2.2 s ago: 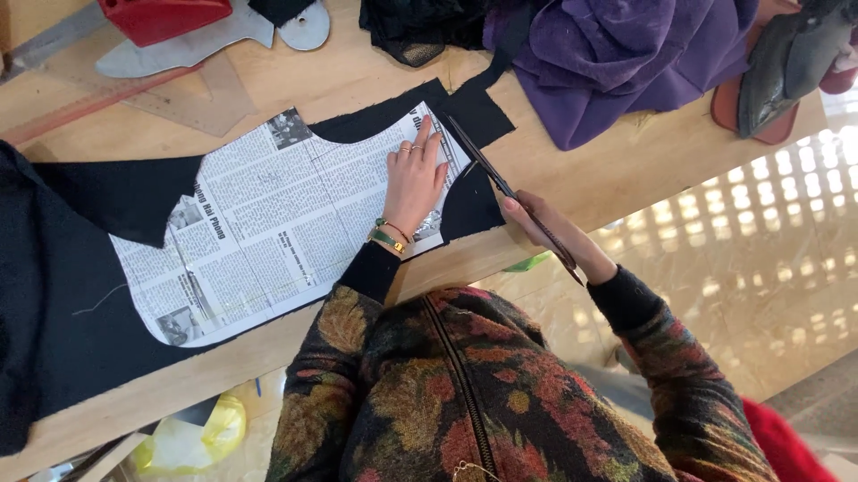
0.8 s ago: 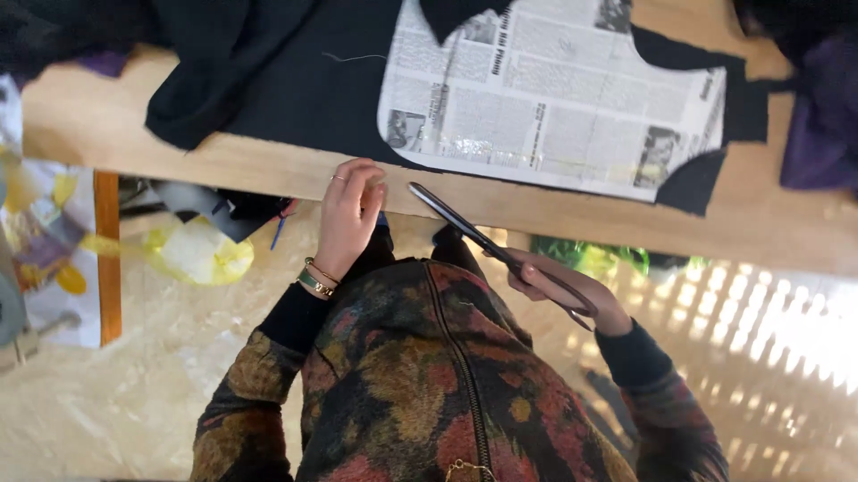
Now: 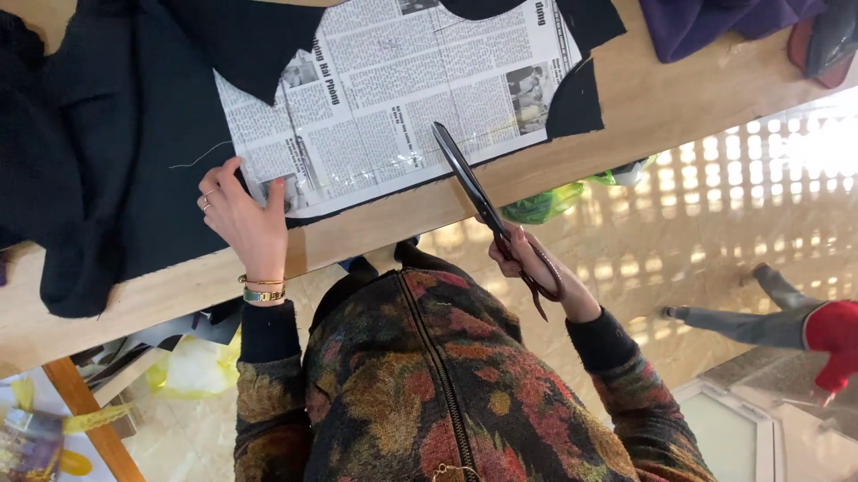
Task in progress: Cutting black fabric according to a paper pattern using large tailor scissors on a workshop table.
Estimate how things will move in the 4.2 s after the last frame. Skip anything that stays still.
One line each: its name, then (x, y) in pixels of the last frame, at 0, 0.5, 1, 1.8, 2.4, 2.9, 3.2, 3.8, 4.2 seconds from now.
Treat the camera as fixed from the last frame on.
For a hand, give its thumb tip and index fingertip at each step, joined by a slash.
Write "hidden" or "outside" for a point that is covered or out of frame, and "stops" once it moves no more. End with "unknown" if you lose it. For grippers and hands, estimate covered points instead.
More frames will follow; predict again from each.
large tailor scissors: (493, 222) (502, 204) (522, 198) (522, 159) (521, 157) (521, 157) (520, 156) (519, 158) (552, 144)
left hand: (275, 182)/(239, 162) (284, 183)/(244, 159) (282, 185)/(243, 161) (277, 186)/(229, 159) (252, 172)/(245, 182) stops
right hand: (516, 217)/(486, 237) (522, 201)/(491, 216) (532, 208)/(509, 208) (509, 187)/(532, 180) (512, 188)/(535, 180) (512, 188)/(537, 184) (510, 189)/(535, 183) (510, 191)/(533, 185) (540, 168)/(555, 169)

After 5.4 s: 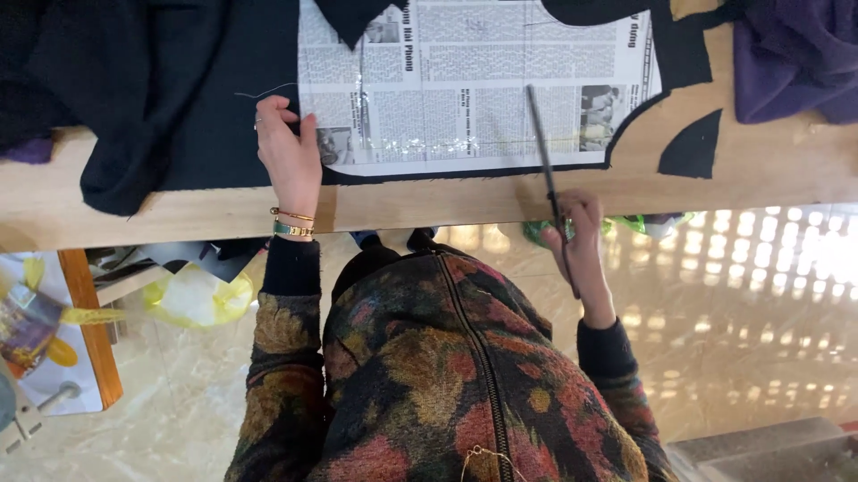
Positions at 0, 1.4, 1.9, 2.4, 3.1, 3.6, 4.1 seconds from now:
large tailor scissors: (552, 194) (443, 213) (447, 211) (425, 212) (390, 232) (371, 248) (366, 252)
newspaper sewing pattern: (469, 83) (452, 92) stops
large black fabric piece: (235, 100) (235, 100) (246, 120) (246, 119) (230, 120) (229, 123) (235, 140)
left hand: (305, 117)/(286, 106) (342, 188)/(337, 183) (338, 188)/(338, 183) (338, 187)/(336, 184) (324, 193)/(324, 194) (317, 199)/(316, 197) (307, 198)/(307, 195)
right hand: (540, 226)/(555, 211) (442, 225)/(443, 232) (439, 222)/(433, 204) (421, 216)/(416, 221) (386, 236)/(387, 252) (374, 246)/(371, 267) (369, 244)/(359, 269)

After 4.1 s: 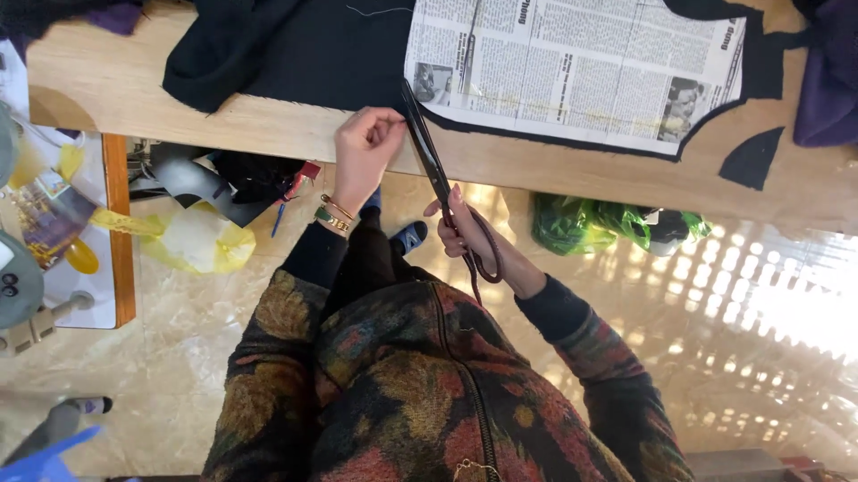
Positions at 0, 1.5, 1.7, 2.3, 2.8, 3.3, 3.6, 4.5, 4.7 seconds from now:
large tailor scissors: (444, 194) (387, 176) (394, 168) (473, 125) (492, 116) (421, 172) (386, 158) (365, 148) (365, 145)
large black fabric piece: (342, 47) outside outside outside outside outside outside outside outside
left hand: (400, 125)/(401, 121) (365, 115)/(367, 111) (363, 114)/(364, 112) (364, 113)/(364, 113) (352, 106)/(352, 106) (316, 79)/(315, 80) (319, 93)/(320, 91) (309, 94)/(307, 89) (309, 95)/(307, 91)
right hand: (454, 184)/(428, 213) (395, 178)/(368, 198) (400, 163)/(376, 193) (468, 128)/(481, 160) (484, 116)/(489, 135) (439, 178)/(401, 194) (396, 162)/(368, 178) (366, 153)/(343, 168) (367, 147)/(345, 167)

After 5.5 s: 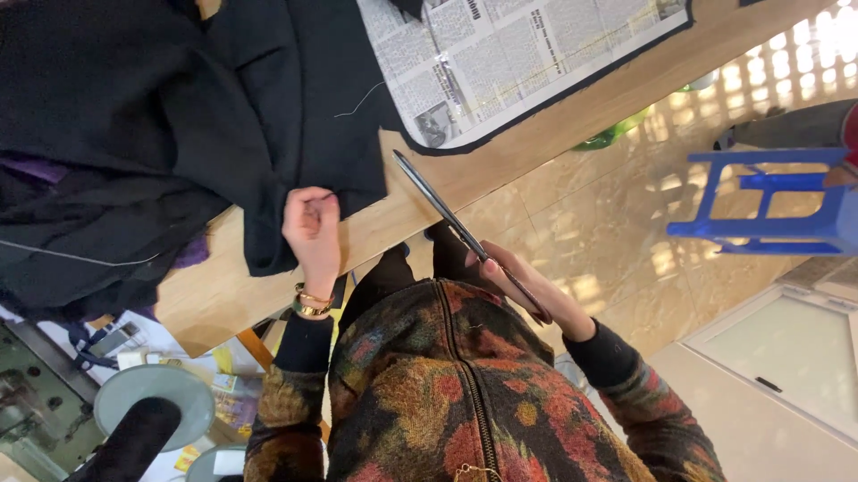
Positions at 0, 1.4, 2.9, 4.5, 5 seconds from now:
large tailor scissors: (472, 242) (740, 101) outside outside outside
newspaper sewing pattern: (516, 54) (516, 54) (522, 15) hidden hidden
large black fabric piece: (328, 114) outside stops
left hand: (332, 199)/(330, 197) (633, 85)/(637, 62) (426, 118)/(409, 147) unknown
right hand: (485, 254)/(476, 270) (776, 103)/(707, 118) outside outside outside

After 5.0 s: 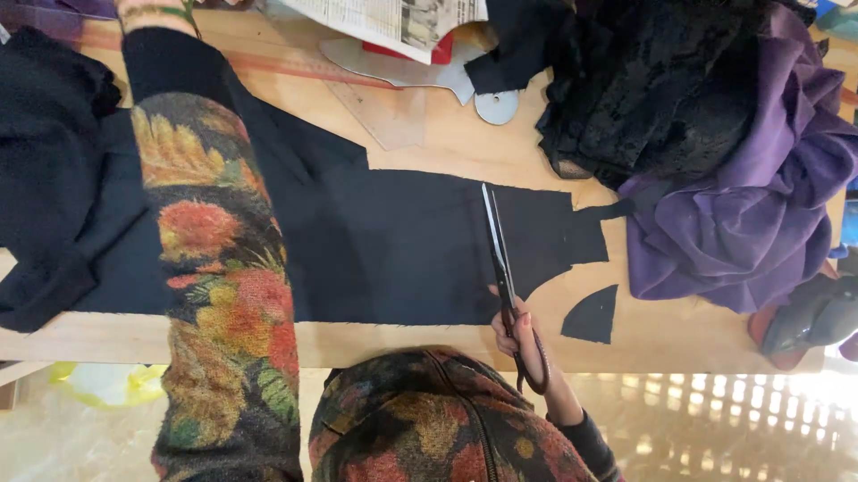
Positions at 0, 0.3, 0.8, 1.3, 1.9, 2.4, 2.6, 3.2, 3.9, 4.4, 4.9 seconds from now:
large tailor scissors: (505, 289) (495, 285) (484, 285) (489, 285) (496, 296) (454, 316) (465, 324) (473, 387) (390, 338) (406, 350) (372, 345)
newspaper sewing pattern: hidden (380, 29) outside outside (456, 69) stops
large black fabric piece: (322, 241) (322, 241) (322, 241) (322, 241) (313, 255) (312, 255) (314, 252) (343, 241) stops
right hand: (528, 312)/(492, 289) (515, 307)/(480, 285) (498, 308)/(470, 280) (501, 307)/(472, 282) (517, 317)/(483, 291) (480, 350)/(448, 315) (490, 355)/(456, 319) (503, 389)/(473, 398) (399, 342)/(385, 341) (421, 346)/(412, 361) (377, 347)/(371, 345)

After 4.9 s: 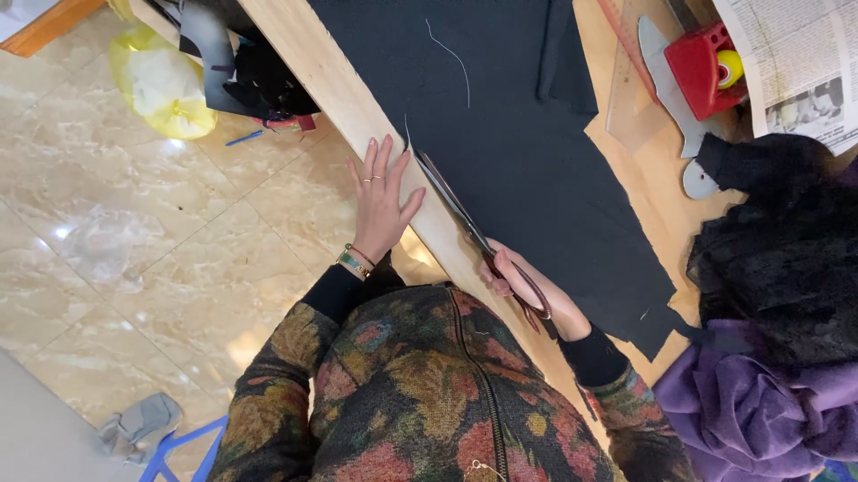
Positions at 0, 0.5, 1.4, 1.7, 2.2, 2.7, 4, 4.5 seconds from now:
large tailor scissors: (483, 242) (486, 243) (557, 352) (652, 417) (694, 435) (682, 404) (665, 361) (659, 355)
left hand: (425, 187)/(410, 154) (426, 187)/(410, 155) (501, 240)/(504, 218) (580, 317)/(585, 288) (563, 300)/(572, 260) (591, 380)/(610, 352) (602, 384)/(618, 352) (601, 384)/(620, 353)
right hand: (500, 245)/(468, 244) (490, 245)/(474, 236) (591, 381)/(545, 363) (690, 450)/(632, 443) (733, 463)/(687, 468) (706, 422)/(664, 412) (677, 377)/(648, 344) (676, 370)/(646, 343)

